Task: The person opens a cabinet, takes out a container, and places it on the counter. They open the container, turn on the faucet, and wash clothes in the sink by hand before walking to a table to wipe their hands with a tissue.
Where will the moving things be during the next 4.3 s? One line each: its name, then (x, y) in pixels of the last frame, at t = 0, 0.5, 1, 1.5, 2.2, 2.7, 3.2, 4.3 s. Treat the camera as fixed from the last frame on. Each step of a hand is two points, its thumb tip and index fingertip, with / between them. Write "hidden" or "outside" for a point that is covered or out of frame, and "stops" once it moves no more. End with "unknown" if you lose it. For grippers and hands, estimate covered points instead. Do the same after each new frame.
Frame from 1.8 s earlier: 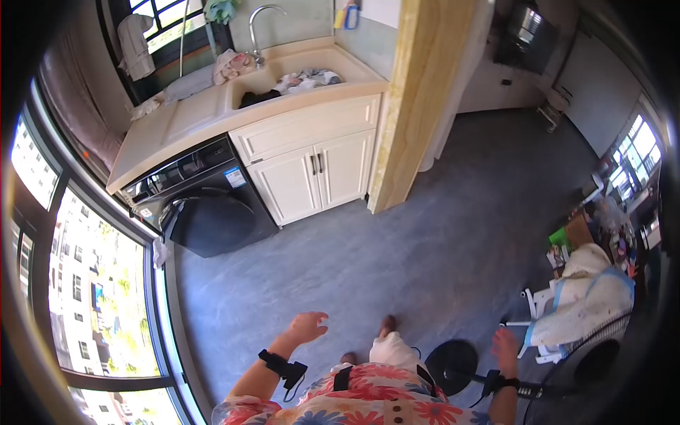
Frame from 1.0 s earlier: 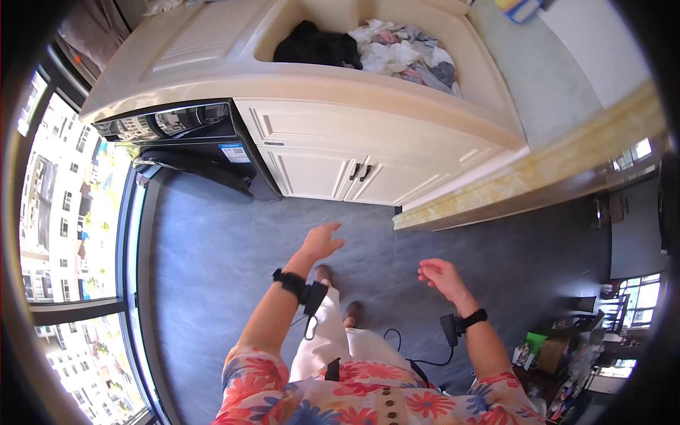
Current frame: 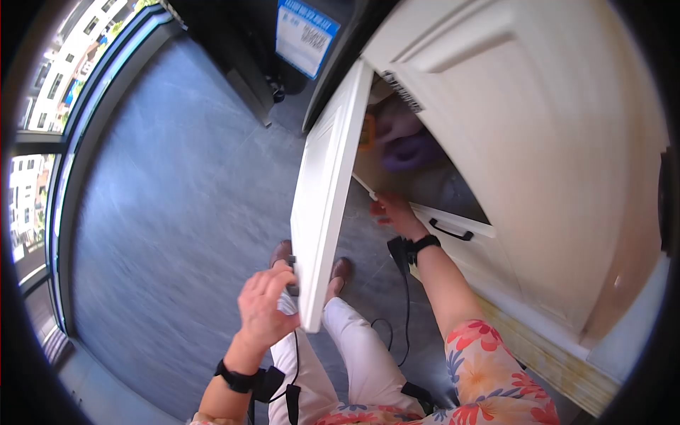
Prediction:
white cabinet door with black handle: (324, 191) (326, 207) (304, 189) (353, 190) (366, 166) (370, 178) stops
yellow plastic container with flip lid: (367, 132) (386, 186) (409, 266) (430, 355) (524, 405) hidden hidden hidden
left hand: (311, 305)/(292, 280) (239, 261)/(222, 254) (237, 270)/(224, 252) (390, 326)/(389, 293) (459, 249)/(448, 229) (418, 248)/(412, 229) (149, 71)/(185, 59) unknown
right hand: (379, 195)/(376, 197) (361, 147)/(359, 150) (360, 178)/(361, 179) (429, 350)/(445, 342) (493, 406)/(510, 388) unknown

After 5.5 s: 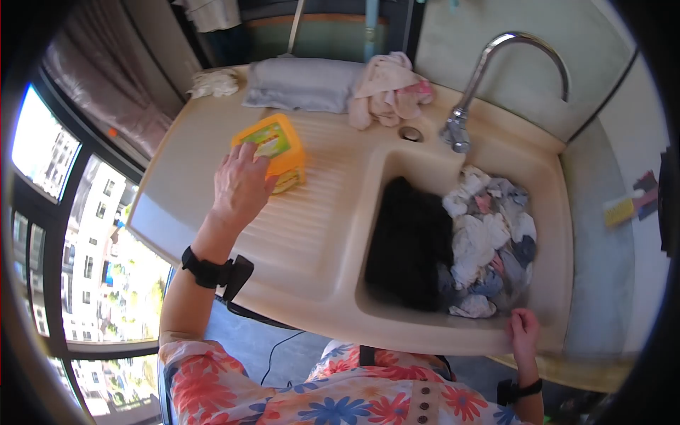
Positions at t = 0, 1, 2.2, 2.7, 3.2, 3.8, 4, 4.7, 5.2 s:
yellow plastic container with flip lid: (272, 152) (323, 184) (311, 192) (302, 190) (319, 203) (318, 196) (316, 205) (316, 186) (302, 176)
left hand: (268, 175)/(267, 159) (305, 183)/(318, 153) (352, 223)/(363, 196) (343, 221)/(351, 194) (316, 248)/(289, 183) (329, 232)/(271, 174) (326, 237)/(270, 178) (324, 229)/(286, 166) (312, 213)/(275, 155)
right hand: (515, 315)/(513, 313) (516, 318)/(513, 316) (327, 226)/(345, 182) (331, 228)/(340, 191) (355, 229)/(335, 185) (333, 226)/(332, 218) (329, 194)/(331, 185) (453, 67)/(452, 50) (556, 66)/(559, 72)

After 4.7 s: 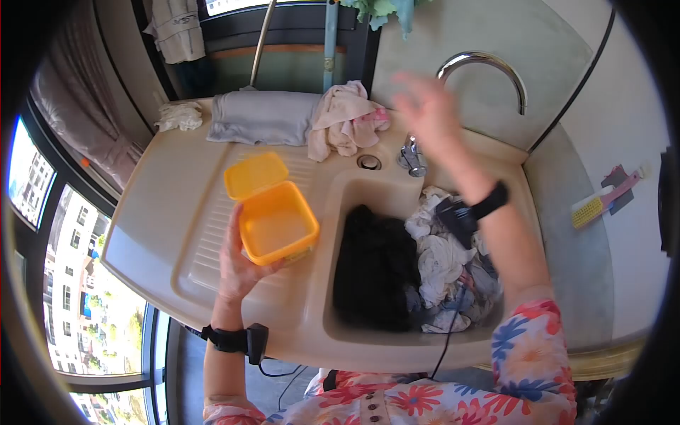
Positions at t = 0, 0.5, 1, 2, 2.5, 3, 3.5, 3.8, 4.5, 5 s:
yellow plastic container with flip lid: (276, 221) (262, 211) stops
white garment with blue and beige pattern: (446, 322) (446, 322) (446, 322) (446, 322) (446, 322) (446, 322) (446, 322) (448, 319) (510, 237) (454, 245)
gray and pink garment: (480, 281) (480, 281) (480, 281) (480, 281) (480, 281) (478, 285) (503, 263) (508, 236) stops
pale blue-gray garment: (462, 298) (462, 298) (462, 298) (462, 298) (462, 298) (449, 292) (446, 296) (435, 303) (450, 290) (450, 290)
left hand: (284, 263)/(245, 204) (272, 248)/(235, 193) (250, 258)/(217, 218) (450, 282)/(461, 265) (427, 280)/(429, 272) (443, 285)/(448, 275) (440, 295)/(443, 288) (427, 298)/(433, 290) (431, 226)/(438, 211) (415, 172)/(420, 157)
right hand: (401, 97)/(399, 80) (511, 80)/(514, 86) (531, 163)/(526, 152) (476, 279)/(470, 270) (463, 294)/(457, 287) (478, 318)/(478, 309) (519, 252)/(516, 250) (474, 304)/(465, 299) (530, 226)/(519, 213) (475, 246)/(469, 240)

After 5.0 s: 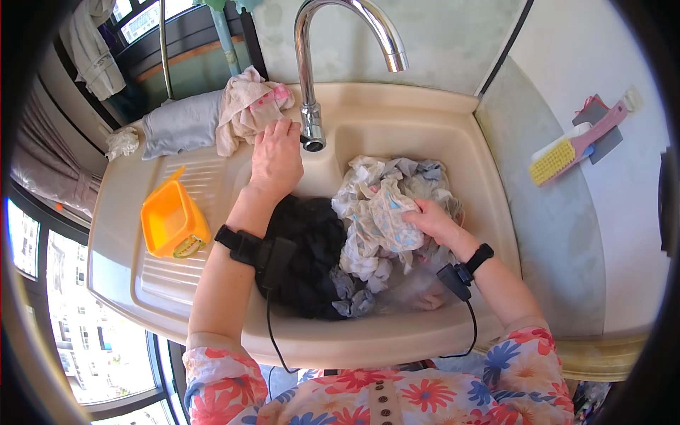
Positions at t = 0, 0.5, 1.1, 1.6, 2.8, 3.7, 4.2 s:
white garment with blue and beige pattern: (391, 218) (384, 209) (374, 206) (374, 203) (373, 201) (380, 187) (340, 215)
left hand: (293, 149)/(297, 131) (293, 149)/(299, 137) (293, 143)/(301, 134) (293, 142)/(301, 135) (353, 183)/(343, 171) (362, 217)/(356, 213) (330, 205)/(345, 201)
right hand: (404, 218)/(400, 211) (391, 199)/(387, 198) (380, 192)/(377, 188) (379, 188)/(375, 185) (381, 183)/(376, 177) (389, 154)/(389, 155) (328, 223)/(337, 212)

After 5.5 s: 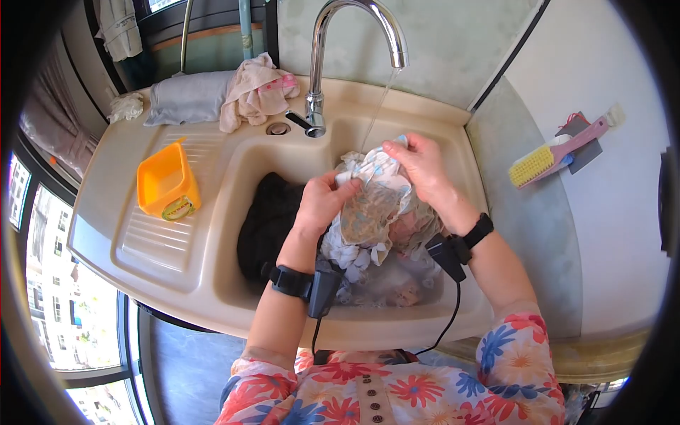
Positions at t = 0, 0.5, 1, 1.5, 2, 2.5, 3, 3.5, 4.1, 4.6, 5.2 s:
white garment with blue and beige pattern: (374, 187) (358, 201) (358, 181) (343, 210) (357, 195) (354, 219) (352, 192) (342, 206) (351, 196) (355, 186) (349, 173)
left hand: (359, 184)/(350, 185) (346, 172)/(355, 174) (343, 188)/(337, 182) (326, 191)/(339, 187) (319, 174)/(327, 180) (344, 197)/(338, 191) (327, 181)/(326, 186) (328, 191)/(338, 189) (322, 170)/(321, 170) (315, 162)/(302, 162) (330, 157)/(326, 150)
right hand: (386, 144)/(390, 148) (369, 206)/(360, 175) (370, 159)/(363, 157) (327, 183)/(335, 188) (375, 157)/(380, 166) (369, 223)/(374, 210) (358, 176)/(358, 169) (337, 181)/(344, 186) (369, 171)/(364, 175) (377, 146)/(367, 159) (387, 139)/(383, 132)

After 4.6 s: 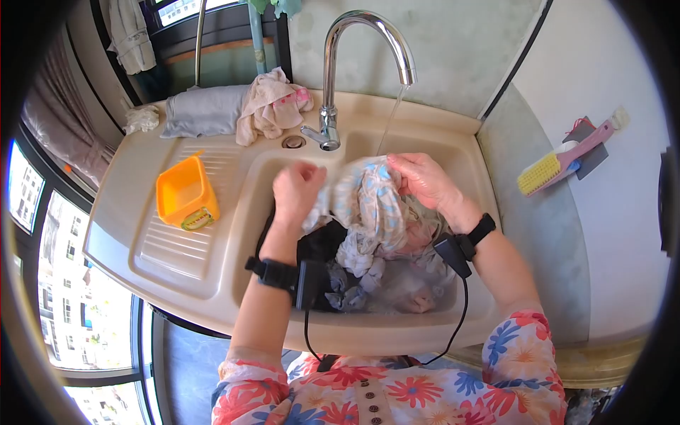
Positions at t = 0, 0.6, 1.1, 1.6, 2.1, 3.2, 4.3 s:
white garment with blue and beige pattern: (369, 199) (363, 186) (361, 211) (332, 202) (363, 213) (372, 204) (357, 214)
left hand: (330, 175)/(318, 175) (345, 171)/(341, 165) (341, 180)/(343, 182) (324, 201)/(341, 193) (343, 184)/(357, 189) (344, 188)/(357, 191) (336, 195)/(346, 194)
right hand: (389, 160)/(380, 172) (399, 152)/(395, 145) (377, 211)/(373, 181) (323, 211)/(332, 203) (357, 176)/(365, 182) (378, 164)/(382, 160) (358, 190)/(362, 185)

